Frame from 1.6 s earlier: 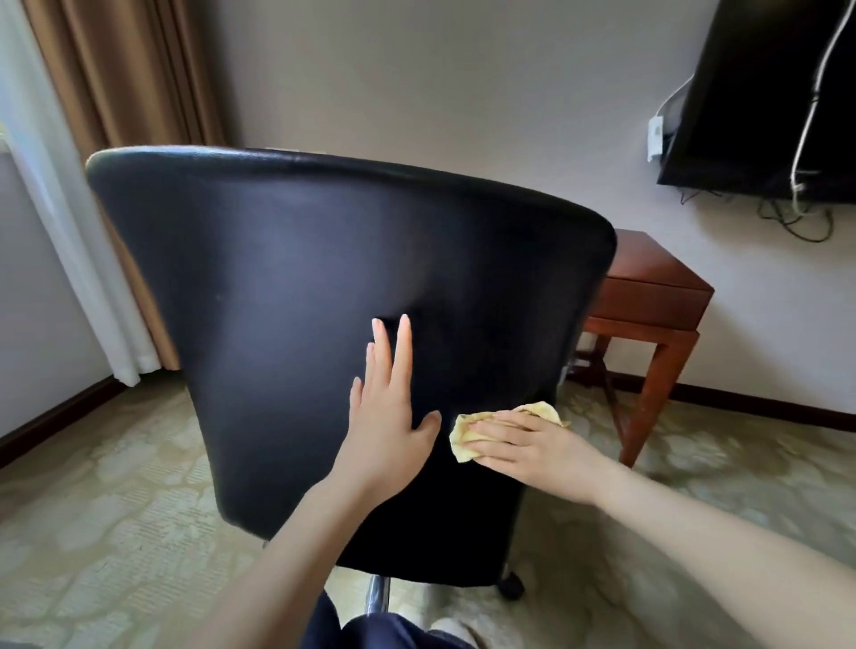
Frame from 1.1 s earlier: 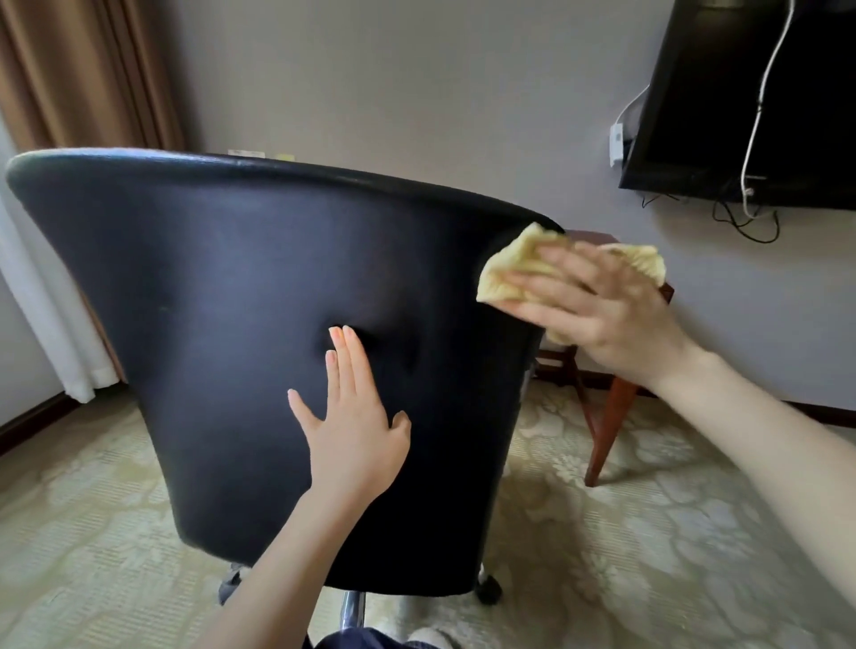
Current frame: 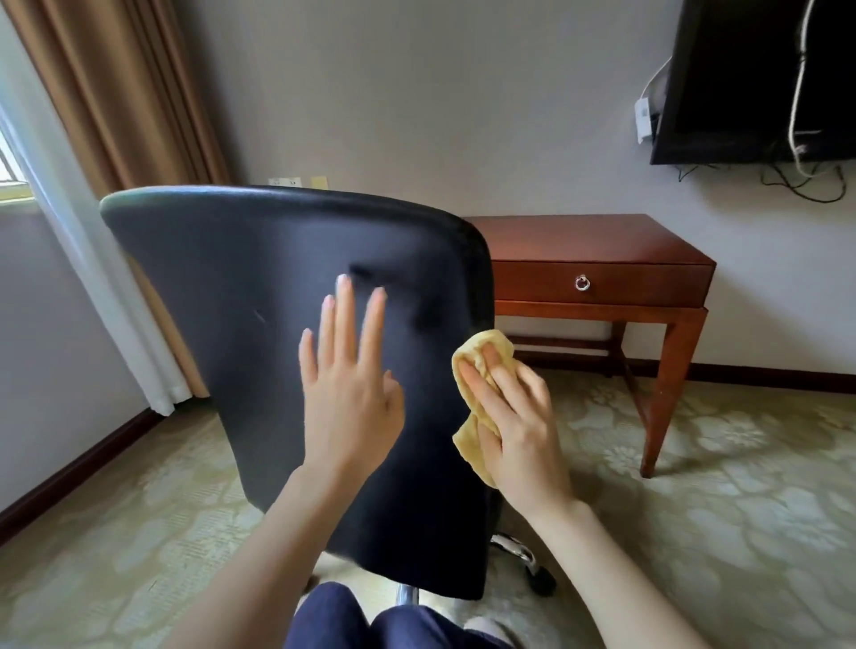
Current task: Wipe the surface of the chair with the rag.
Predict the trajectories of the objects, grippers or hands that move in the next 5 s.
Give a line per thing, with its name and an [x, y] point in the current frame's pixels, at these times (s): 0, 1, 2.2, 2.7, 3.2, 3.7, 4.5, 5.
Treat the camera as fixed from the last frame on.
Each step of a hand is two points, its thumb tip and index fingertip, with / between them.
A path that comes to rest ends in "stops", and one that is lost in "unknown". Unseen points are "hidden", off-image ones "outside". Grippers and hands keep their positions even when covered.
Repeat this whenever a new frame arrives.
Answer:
yellow rag: [479, 399] [441, 504] [369, 557] [315, 431] [289, 358] [249, 268] [171, 232] [254, 219]
black swivel office chair: [341, 395] [339, 391] [312, 446] [304, 405] [261, 451] [222, 402] [242, 245] [330, 237]
left hand: [384, 376]/[376, 292] [419, 403]/[458, 350] [256, 427]/[267, 366] [276, 421]/[285, 365] [258, 374]/[258, 309] [126, 233]/[137, 196] [185, 172]/[198, 181] [233, 180]/[215, 173]
right hand: [479, 408]/[468, 359] [464, 479]/[469, 449] [384, 546]/[364, 535] [315, 437]/[298, 424] [280, 334]/[255, 329] [235, 245]/[239, 203] [162, 205]/[152, 196] [212, 201]/[203, 185]

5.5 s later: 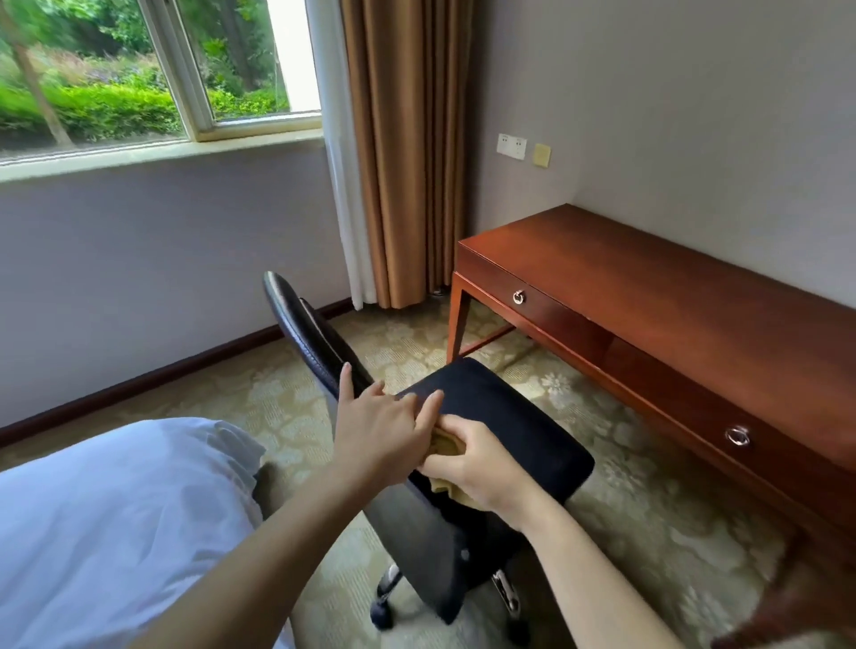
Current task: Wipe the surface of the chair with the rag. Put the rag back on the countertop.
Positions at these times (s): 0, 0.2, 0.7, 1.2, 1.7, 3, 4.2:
yellow rag: [447, 460] [495, 477] [543, 495] [756, 452] outside hidden hidden
black swivel office chair: [428, 475] [439, 493] [450, 467] [522, 430] [522, 430] hidden hidden
left hand: [433, 395]/[422, 405] [485, 416]/[439, 425] [527, 433]/[538, 420] [746, 408]/[745, 419] outside unknown
right hand: [415, 458]/[407, 441] [460, 477]/[449, 443] [506, 462]/[499, 442] [788, 432]/[773, 389] outside unknown

